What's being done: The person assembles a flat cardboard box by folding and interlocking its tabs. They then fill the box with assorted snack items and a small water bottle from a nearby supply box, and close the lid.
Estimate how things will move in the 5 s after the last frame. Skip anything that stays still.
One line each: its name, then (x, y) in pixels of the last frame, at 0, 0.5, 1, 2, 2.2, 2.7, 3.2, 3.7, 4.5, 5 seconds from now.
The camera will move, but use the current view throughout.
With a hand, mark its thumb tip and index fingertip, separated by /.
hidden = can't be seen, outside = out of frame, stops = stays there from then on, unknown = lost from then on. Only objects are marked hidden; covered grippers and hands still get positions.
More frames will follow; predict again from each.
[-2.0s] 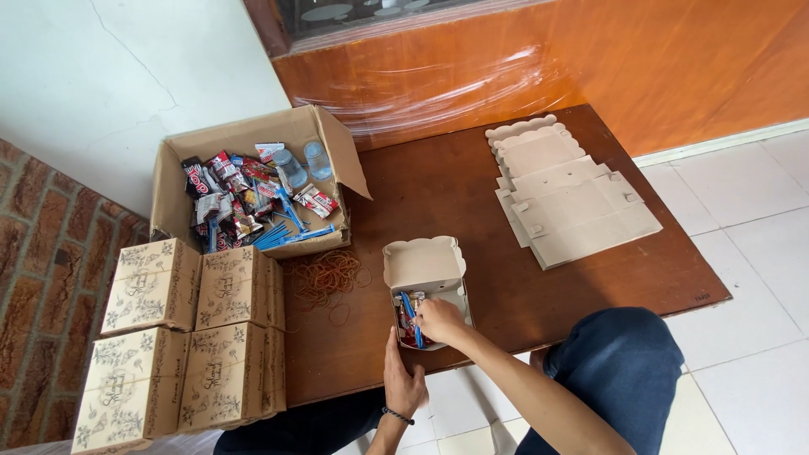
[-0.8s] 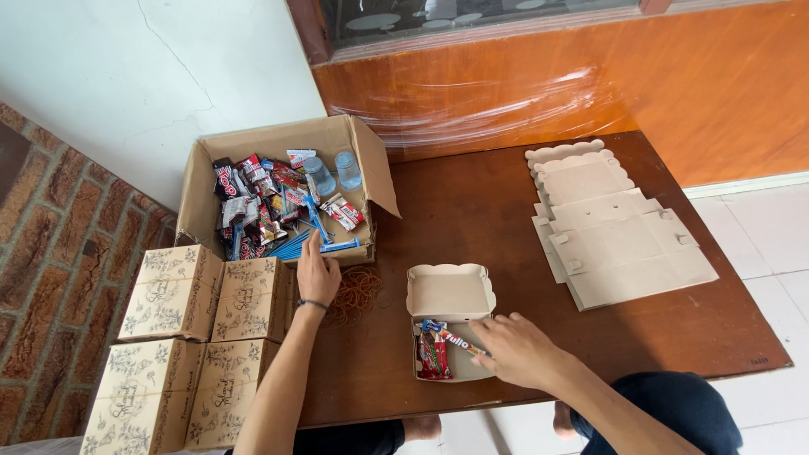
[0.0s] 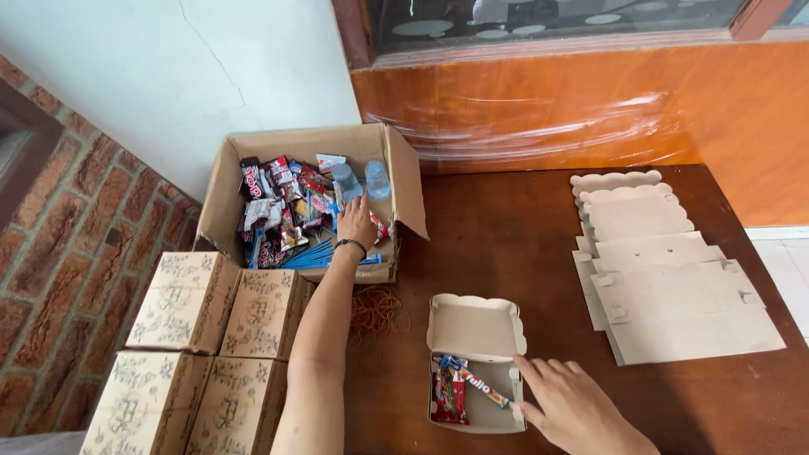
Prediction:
clear plastic water cup: (377, 178) (377, 178) (379, 191) (501, 383) (501, 382) (491, 385) (490, 388) (504, 397) stops
left hand: (369, 221)/(367, 195) (376, 179)/(380, 165) (382, 198)/(375, 181) (502, 454)/(490, 411) outside/(487, 418) (476, 438)/(489, 429) (488, 447)/(494, 436) (427, 408)/(432, 386) (372, 257)/(360, 252) (372, 259)/(363, 256)
right hand: (516, 403)/(516, 355) (507, 407)/(516, 352) (517, 398)/(519, 355) (493, 388)/(513, 373) (495, 384)/(522, 367) (488, 390)/(511, 363) (479, 387)/(513, 367) (514, 357)/(532, 354) (524, 372)/(539, 350) (524, 373)/(540, 352)

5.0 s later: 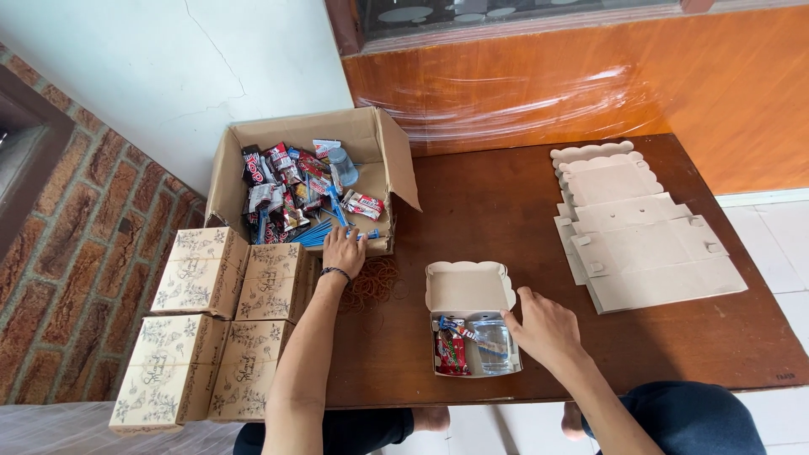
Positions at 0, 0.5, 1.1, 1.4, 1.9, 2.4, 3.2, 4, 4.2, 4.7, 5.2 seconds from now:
thin blue straw: hidden hidden hidden hidden hidden (304, 233) hidden (369, 255) (460, 328) (486, 349) (484, 345)
left hand: (367, 233)/(359, 232) (364, 234)/(358, 229) (360, 239)/(359, 223) (358, 231)/(350, 221) (354, 231)/(344, 227) (348, 228)/(346, 238) (330, 231)/(329, 229) (405, 273)/(408, 274) (485, 364)/(487, 365) (464, 361)/(475, 349) (438, 321)/(419, 294)
right hand: (506, 315)/(521, 298) (508, 315)/(518, 300) (494, 329)/(499, 295) (497, 329)/(503, 295) (503, 325)/(507, 296) (500, 324)/(508, 292) (502, 324)/(508, 289) (505, 312)/(518, 283) (500, 308)/(516, 285) (499, 303)/(510, 289) (510, 304)/(507, 301)

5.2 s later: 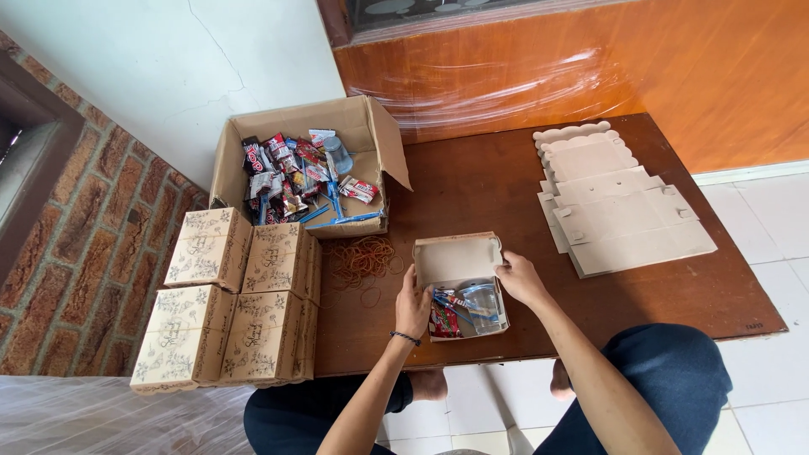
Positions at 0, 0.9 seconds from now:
small cardboard snack box with scalloped lid: (461, 286) (463, 303)
left hand: (431, 287)/(412, 264) (423, 293)/(429, 275)
right hand: (497, 270)/(495, 268) (494, 290)/(491, 279)

